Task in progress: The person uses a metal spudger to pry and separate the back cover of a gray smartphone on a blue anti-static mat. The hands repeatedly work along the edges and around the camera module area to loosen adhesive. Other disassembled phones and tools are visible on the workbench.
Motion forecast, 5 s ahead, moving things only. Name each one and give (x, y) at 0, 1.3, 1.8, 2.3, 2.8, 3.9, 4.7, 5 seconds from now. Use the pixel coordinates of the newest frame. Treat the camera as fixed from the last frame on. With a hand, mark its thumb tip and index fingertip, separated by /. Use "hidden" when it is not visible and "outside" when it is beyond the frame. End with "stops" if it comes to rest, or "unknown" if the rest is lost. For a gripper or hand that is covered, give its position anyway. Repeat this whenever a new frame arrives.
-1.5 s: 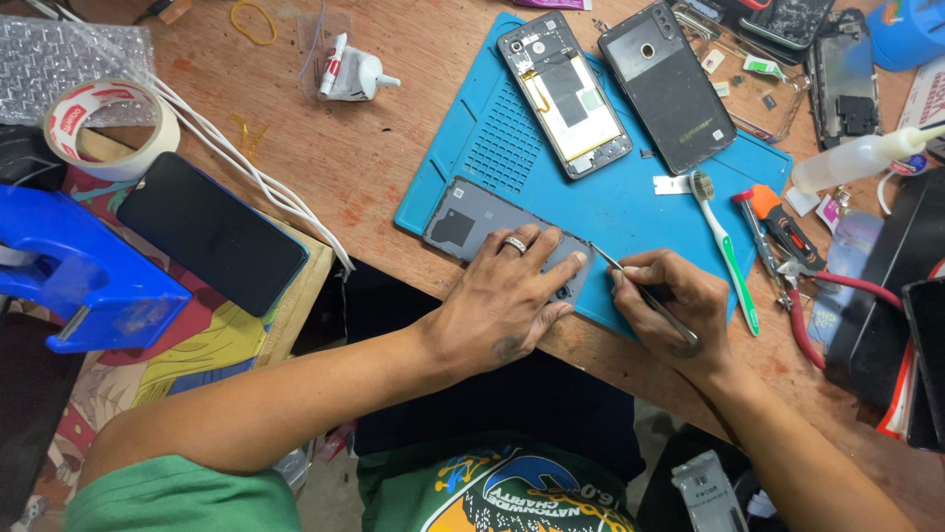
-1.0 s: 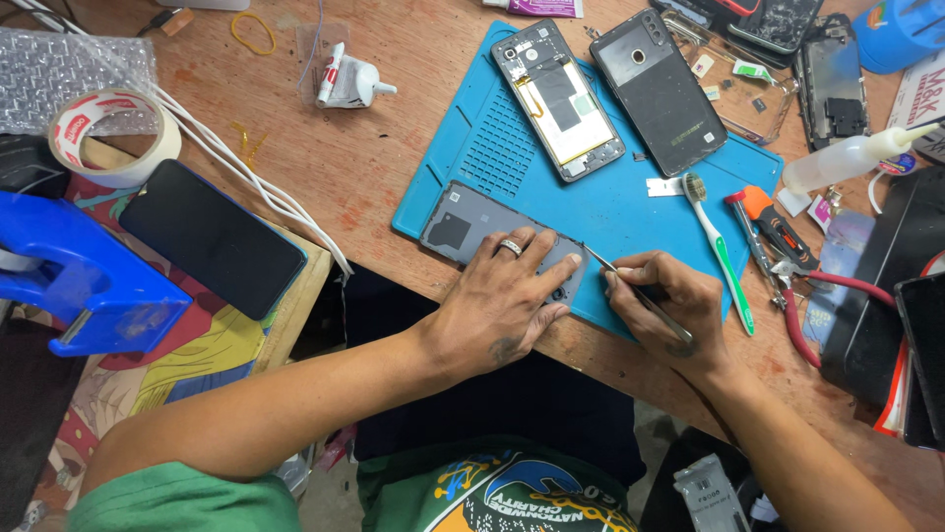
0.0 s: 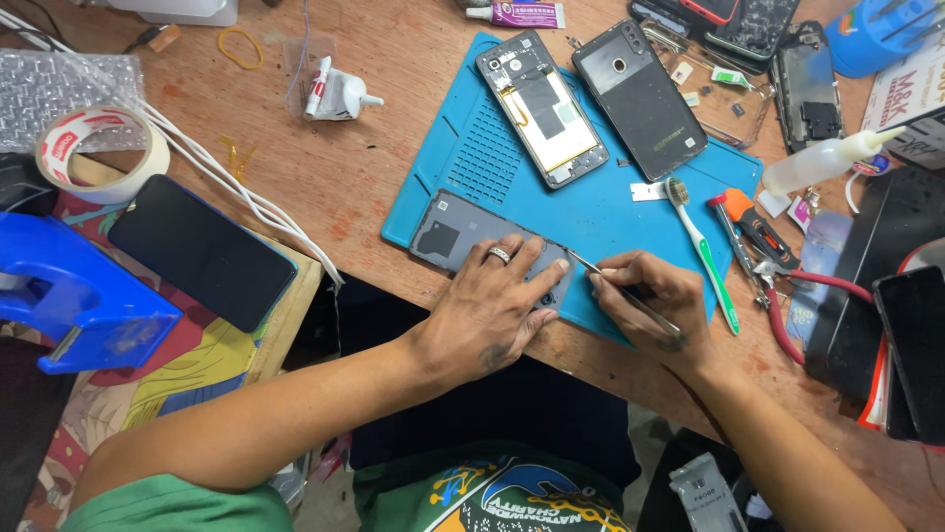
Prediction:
gray phone back cover: (493, 256) (466, 257) (449, 257) (452, 259) (455, 256) (467, 262) (469, 250) (469, 250)
metal tweezers (pry tool): (626, 294) (635, 294) (620, 283) (612, 281) (598, 295) (587, 297) (660, 353) (648, 336)
left hand: (552, 317)/(561, 263) (550, 255)/(538, 258) (544, 221)/(513, 227) (543, 255)/(538, 238) (530, 235)/(523, 239) (485, 140)/(482, 186) (577, 354)/(558, 347) (584, 357)/(552, 343)
right hand: (598, 280)/(613, 287) (612, 289)/(620, 282) (609, 280)/(583, 246) (595, 285)/(579, 258) (576, 304)/(562, 279) (548, 310)/(554, 290) (686, 341)/(619, 387) (721, 290)/(660, 371)

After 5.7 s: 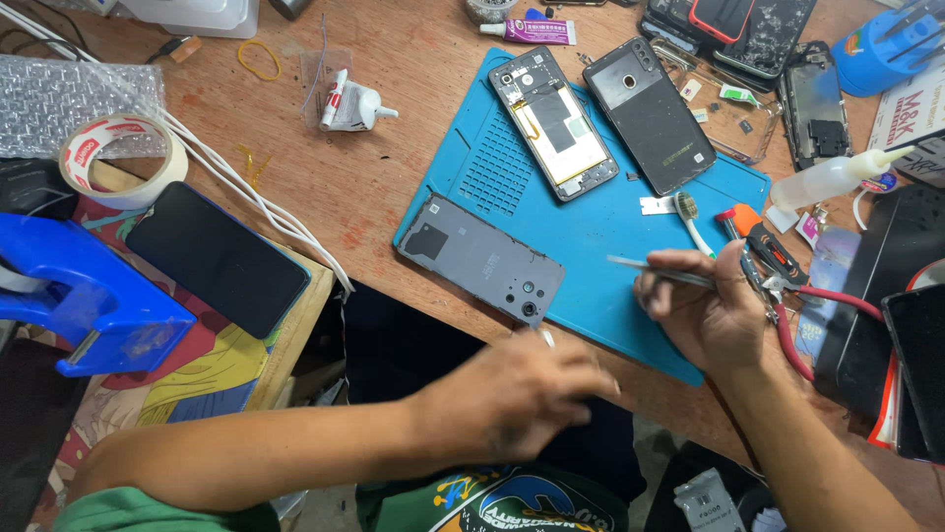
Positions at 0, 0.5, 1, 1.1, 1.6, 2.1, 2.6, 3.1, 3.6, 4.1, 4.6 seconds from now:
gray phone back cover: (481, 259) (485, 253) (490, 231) (490, 228) (485, 226) (487, 225) (485, 228) (487, 227) (493, 232) stops
metal tweezers (pry tool): (679, 275) (674, 275) (672, 286) (658, 285) (618, 302) (617, 303) (612, 299) (612, 299) (633, 318) (668, 316) (655, 294)
left hand: (581, 417)/(607, 389) (520, 344)/(535, 241) (537, 325)/(544, 238) (542, 316)/(531, 231) (525, 273)/(521, 233) (524, 263)/(521, 235) (523, 262)/(522, 234) (523, 262)/(522, 236) (549, 287)/(548, 253) (570, 312)/(551, 309) (574, 394)/(588, 370)
right hand: (743, 243)/(657, 262) (732, 244)/(641, 263) (676, 268)/(632, 267) (651, 278)/(636, 255) (591, 294)/(598, 290) (589, 291)/(604, 293) (590, 291)/(600, 291) (590, 292)/(598, 290) (606, 312)/(615, 307) (648, 313)/(653, 315) (635, 285)/(640, 288)

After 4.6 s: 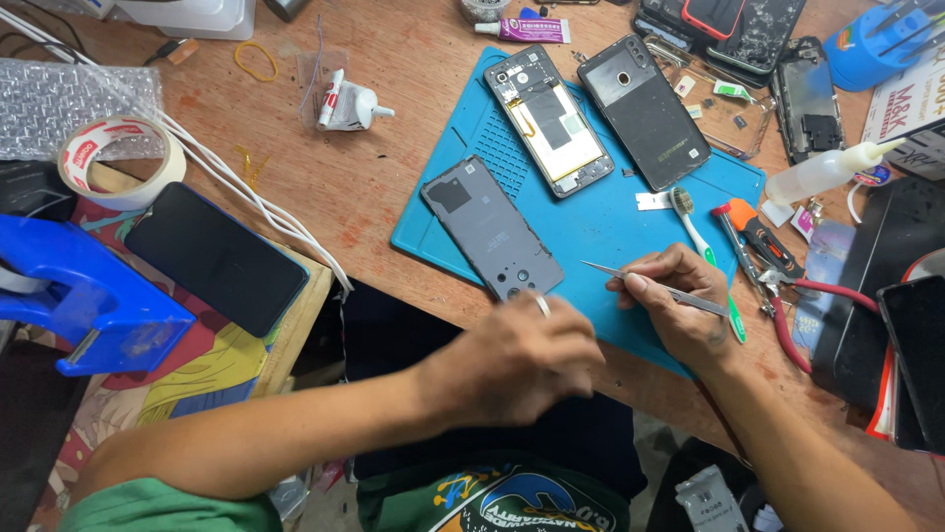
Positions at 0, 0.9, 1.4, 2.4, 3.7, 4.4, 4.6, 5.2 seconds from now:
metal tweezers (pry tool): (656, 287) (640, 274) (638, 275) (625, 276) (600, 280) (595, 269) (610, 263) (597, 280)
left hand: (576, 387)/(589, 363) (508, 230)/(507, 221) (505, 232)/(505, 221) (513, 233)/(507, 213) (527, 260)/(505, 216) (526, 259)/(506, 224) stops
right hand: (635, 279)/(640, 281) (617, 262)/(607, 257) (613, 268)/(606, 259) (596, 266)/(609, 262) (572, 267)/(588, 273) (563, 264)/(574, 265) (579, 254)/(592, 259) (567, 266)/(581, 273)

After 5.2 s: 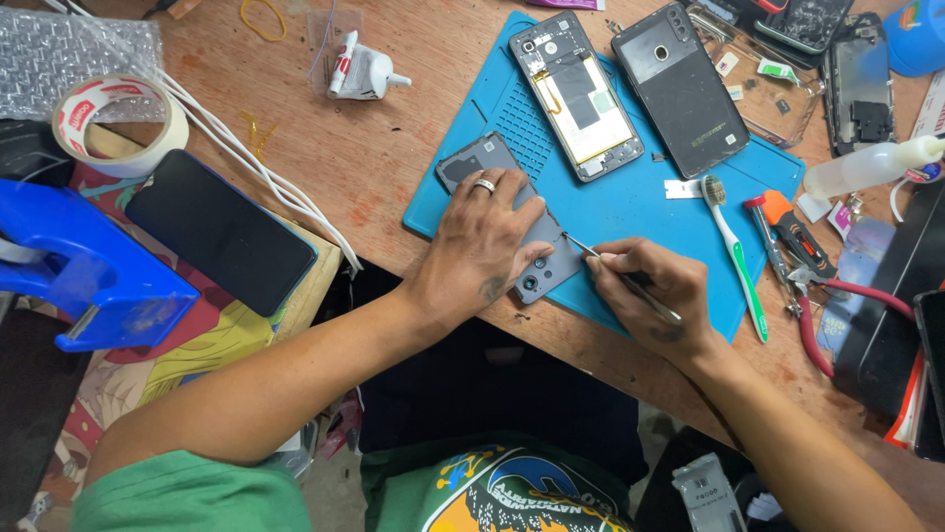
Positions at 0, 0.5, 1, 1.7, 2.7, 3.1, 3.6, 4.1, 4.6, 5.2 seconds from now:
gray phone back cover: (511, 219) (505, 221) (505, 219) (503, 218) (507, 216) (513, 214) (510, 213) (511, 215) (537, 229) (537, 229)
metal tweezers (pry tool): (625, 279) (641, 285) (621, 286) (622, 287) (620, 280) (627, 275) (619, 280) (652, 263) (660, 285) (706, 262)
left hand: (549, 254)/(533, 215) (547, 255)/(531, 216) (549, 255)/(530, 217) (547, 253)/(529, 214) (550, 250)/(531, 211) (552, 252)/(534, 210) (551, 249)/(535, 209) (551, 251)/(539, 206) (585, 289)/(579, 287) (622, 433)/(588, 408)
right hand: (593, 262)/(607, 271) (609, 265)/(631, 280) (589, 266)/(610, 277) (591, 267)/(611, 278) (588, 266)/(605, 272) (594, 264)/(610, 270) (589, 266)/(609, 275) (625, 250)/(640, 258) (635, 283)/(646, 283) (689, 262)/(701, 263)

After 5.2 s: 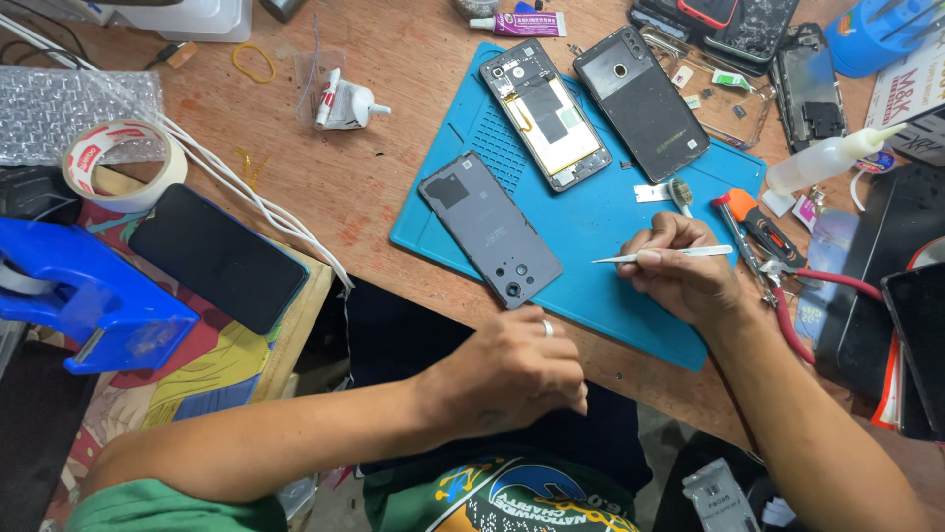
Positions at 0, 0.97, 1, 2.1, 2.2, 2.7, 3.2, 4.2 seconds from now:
metal tweezers (pry tool): (663, 254) (656, 251) (656, 251) (646, 252) (643, 252) (642, 252) (642, 253) (629, 265)
left hand: (590, 417)/(558, 396) (510, 228)/(502, 197) (500, 218)/(490, 179) (492, 220)/(460, 155) stops
right hand: (648, 256)/(659, 256) (635, 248)/(641, 241) (634, 248)/(641, 240) (630, 252)/(622, 241) (629, 251)/(621, 242) (627, 252)/(619, 243) (627, 254)/(618, 243) (605, 262)/(602, 248)

